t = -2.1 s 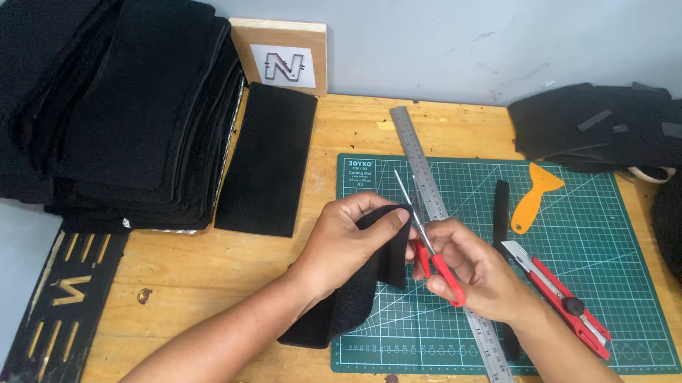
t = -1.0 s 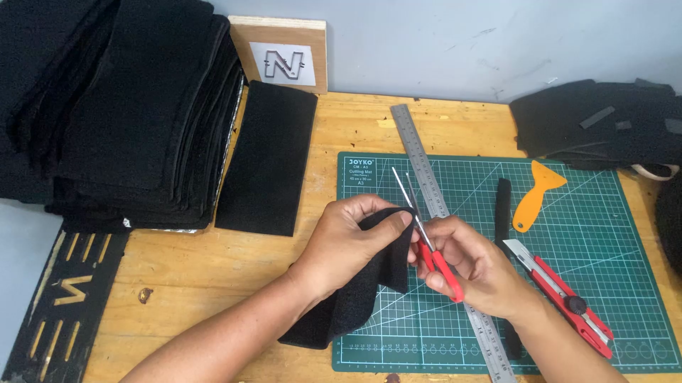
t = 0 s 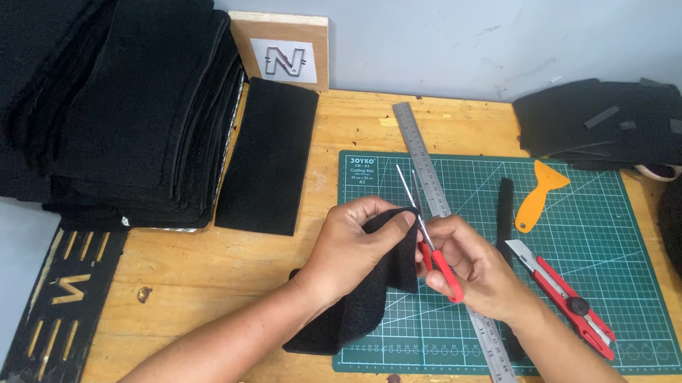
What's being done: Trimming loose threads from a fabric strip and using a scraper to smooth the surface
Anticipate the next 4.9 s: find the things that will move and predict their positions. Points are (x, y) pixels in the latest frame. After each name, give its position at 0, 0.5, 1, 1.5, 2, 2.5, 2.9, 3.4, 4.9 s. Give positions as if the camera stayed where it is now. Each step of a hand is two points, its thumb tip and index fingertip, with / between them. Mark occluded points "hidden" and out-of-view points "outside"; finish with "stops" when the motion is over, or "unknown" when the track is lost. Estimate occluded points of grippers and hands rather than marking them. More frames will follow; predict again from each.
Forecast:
black fabric strip with rounded corners: (363, 294) (363, 295) (363, 295) (363, 296) (363, 296) (363, 296) (362, 295) (358, 296) (344, 304)
red-handled scissors: (428, 240) (427, 240) (427, 239) (434, 243) (433, 243) (432, 242) (430, 241) (432, 243) (440, 250)
left hand: (410, 215)/(408, 226) (409, 215)/(409, 225) (414, 218)/(412, 228) (412, 221)/(410, 229) (416, 221)/(413, 229) (414, 219)/(412, 228) (412, 220)/(411, 227) (417, 222)/(411, 234) (416, 228)/(417, 239)
right hand: (430, 278)/(419, 243) (429, 279)/(422, 247) (428, 277)/(424, 246) (442, 282)/(427, 248) (439, 281)/(426, 248) (436, 282)/(423, 244) (436, 283)/(426, 246) (434, 286)/(430, 246) (450, 294)/(434, 251)

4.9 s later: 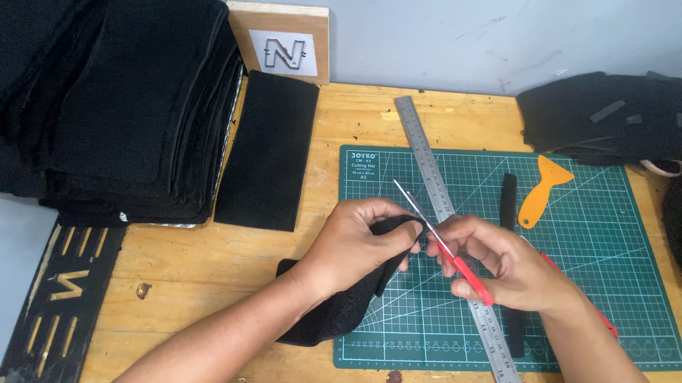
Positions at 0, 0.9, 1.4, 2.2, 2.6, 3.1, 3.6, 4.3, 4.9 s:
right hand: (454, 290)/(437, 247) (458, 293)/(441, 255) (452, 293)/(438, 252) (453, 292)/(438, 248) (440, 288)/(439, 236) (435, 283)/(439, 230) (434, 285)/(438, 230) (435, 272)/(439, 225) (433, 277)/(437, 231)

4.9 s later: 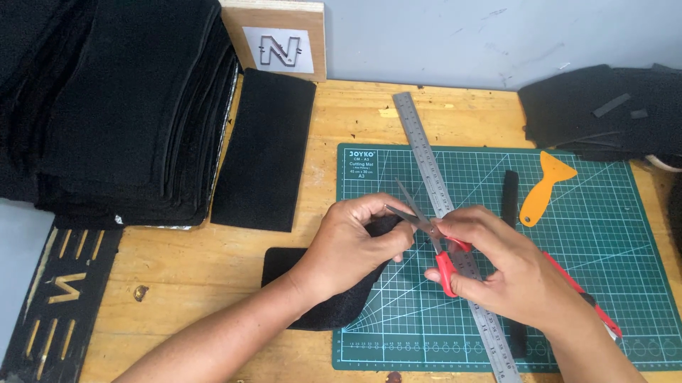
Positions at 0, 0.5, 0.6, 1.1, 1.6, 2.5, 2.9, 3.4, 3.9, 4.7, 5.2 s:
black fabric strip with rounded corners: (341, 301) (357, 280) (359, 278) (361, 262) (380, 258) (460, 170) (440, 172) (450, 168) (427, 175) (381, 280) (355, 284)
red-handled scissors: (435, 235) (467, 210) (491, 199) (562, 203) (582, 211) stops
left hand: (407, 229)/(418, 225) (413, 214)/(416, 206) (410, 211)/(415, 202) (382, 180)/(381, 171) (378, 168)/(377, 161) (350, 171)/(347, 178) (324, 164)/(326, 160) (328, 172)/(331, 154) (327, 168)/(327, 163) (376, 206)/(372, 209) (384, 208)/(384, 206)
right hand: (431, 279)/(434, 232) (457, 250)/(465, 204) (478, 236)/(488, 190) (545, 227)/(588, 209) (545, 217)/(549, 196) (537, 183)/(552, 182) (516, 188)/(544, 189) (524, 191)/(551, 189) (492, 232)/(497, 204) (451, 250)/(454, 191) (440, 245)/(446, 240)

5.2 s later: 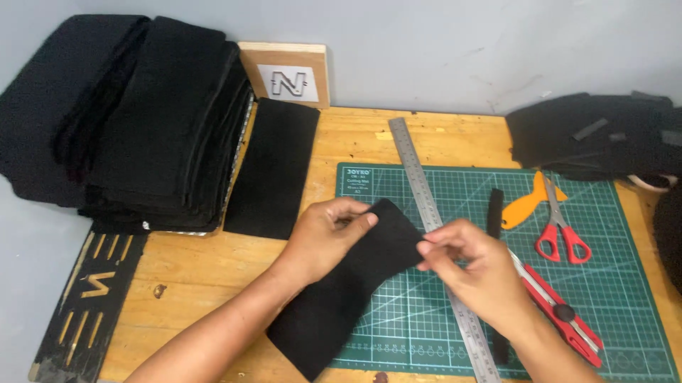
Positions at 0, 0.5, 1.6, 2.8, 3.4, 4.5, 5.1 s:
black fabric strip with rounded corners: (346, 285) (338, 297) (315, 295) (310, 302) stops
red-handled scissors: (557, 220) (557, 220) (563, 224) (424, 269) (411, 266) stops
left hand: (374, 218)/(375, 216) (392, 216)/(395, 218) (371, 215)/(370, 210) (382, 236)/(385, 236) (382, 240)/(383, 238) stops
right hand: (422, 251)/(427, 248) (419, 268)/(421, 271) (567, 254)/(573, 236) (438, 316)/(426, 279) (425, 310)/(406, 271) (423, 307)/(409, 272) (421, 304)/(410, 275)

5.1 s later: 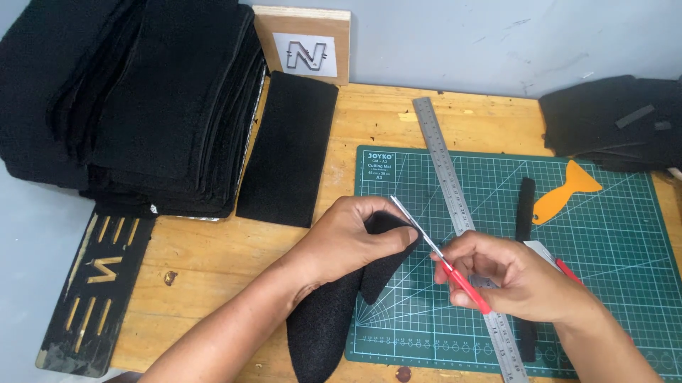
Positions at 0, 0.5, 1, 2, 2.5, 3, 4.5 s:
black fabric strip with rounded corners: (331, 298) (331, 298) (331, 298) (330, 299) (331, 298) (347, 279) (415, 255)
red-handled scissors: (441, 257) (444, 261) (443, 259) (444, 260) (441, 259) (516, 208) (634, 268)
left hand: (414, 233)/(412, 233) (415, 233)/(413, 232) (416, 235)/(414, 233) (417, 234)/(416, 232) (415, 235)/(414, 234) (401, 202)/(404, 196) (396, 196)/(389, 177)
right hand: (452, 301)/(441, 270) (458, 305)/(440, 269) (455, 304)/(441, 271) (461, 305)/(442, 269) (455, 304)/(442, 269) (510, 246)/(518, 215) (452, 204)/(449, 199)

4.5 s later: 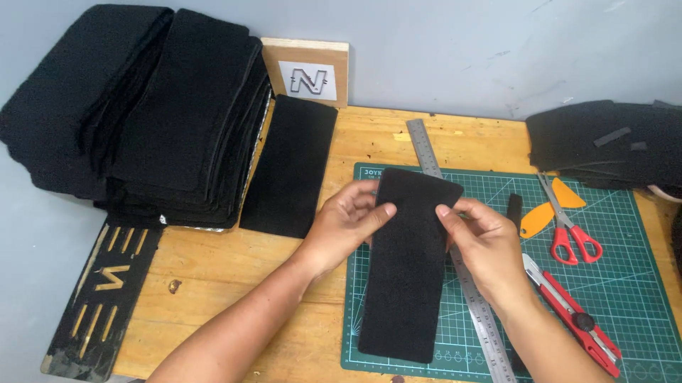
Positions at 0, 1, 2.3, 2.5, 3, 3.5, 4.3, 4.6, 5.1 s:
black fabric strip with rounded corners: (409, 266) (367, 216) (365, 224) (366, 226) (368, 235) (357, 241) (348, 246) (344, 247) (351, 258)
orange plastic scraper: (549, 210) (549, 210) (560, 227) (561, 225) (579, 215) (568, 196) (434, 227) (409, 265) (436, 253)
steel ruler: (458, 251) (459, 251) (477, 248) stops
left hand: (391, 209)/(386, 192) (342, 167)/(346, 167) (348, 172)/(340, 177) (348, 173)/(340, 177) (351, 180)/(347, 183) (334, 189)/(332, 194) (323, 194)/(322, 196) (316, 197)/(315, 199) (325, 206)/(322, 208)
right hand: (445, 218)/(442, 213) (445, 268)/(448, 233) (542, 232)/(545, 225) (541, 224)/(529, 202) (558, 198)/(549, 192) (610, 183)/(625, 161) (461, 264)/(452, 256) (427, 312)/(413, 281) (446, 305)/(441, 277)

